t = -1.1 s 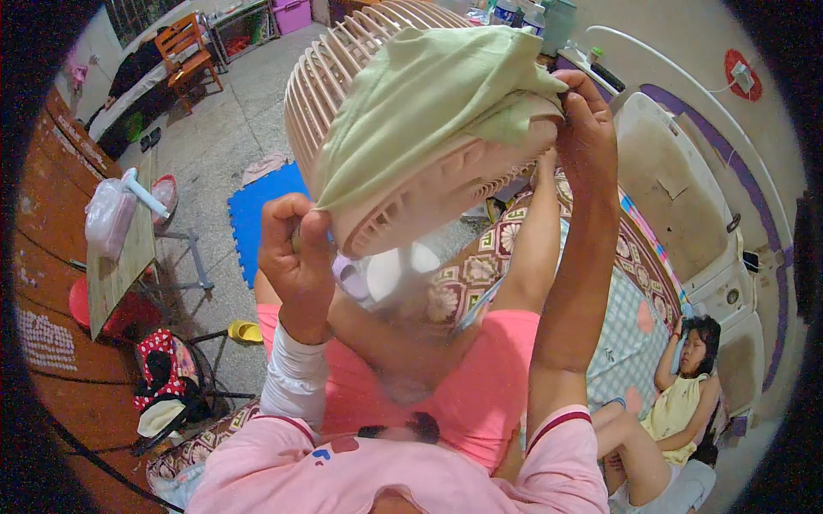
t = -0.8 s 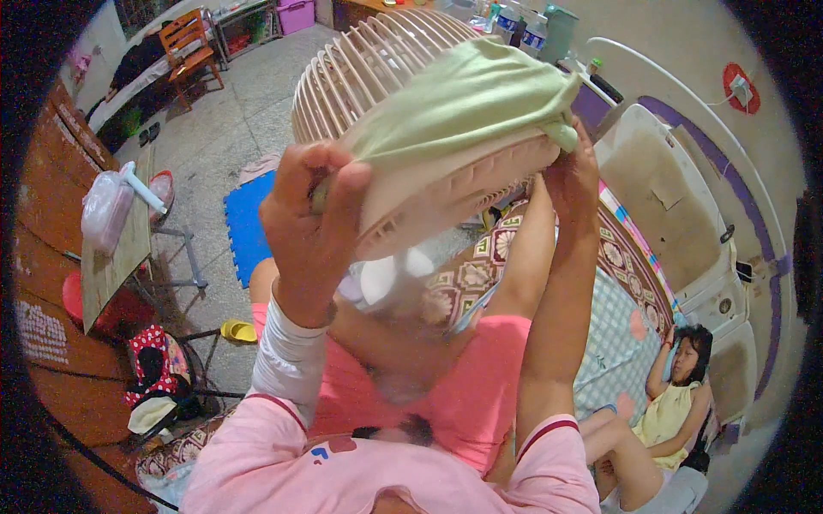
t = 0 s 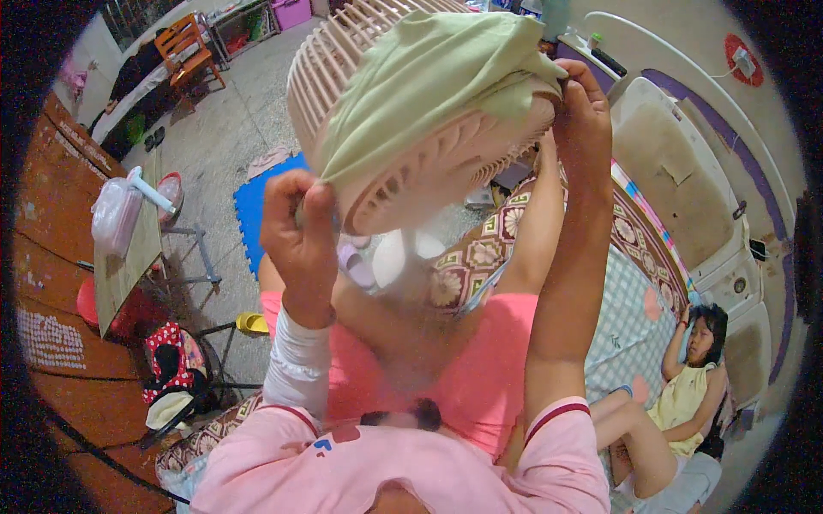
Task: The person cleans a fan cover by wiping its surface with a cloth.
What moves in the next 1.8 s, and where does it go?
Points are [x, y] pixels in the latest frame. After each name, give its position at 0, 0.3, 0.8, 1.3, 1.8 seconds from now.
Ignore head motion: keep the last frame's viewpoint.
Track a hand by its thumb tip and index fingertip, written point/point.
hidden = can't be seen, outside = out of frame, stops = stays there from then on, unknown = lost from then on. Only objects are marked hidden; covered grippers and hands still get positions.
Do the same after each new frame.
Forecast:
light green cloth: [435, 77] [469, 56] [464, 48] [434, 54] [481, 86]
left hand: [320, 182]/[314, 187] [368, 104]/[358, 104] [368, 102]/[360, 103] [324, 150]/[325, 155] [379, 108]/[363, 112]
right hand: [562, 80]/[553, 66] [569, 95]/[552, 80] [563, 91]/[551, 83] [554, 77]/[542, 64] [557, 131]/[549, 118]

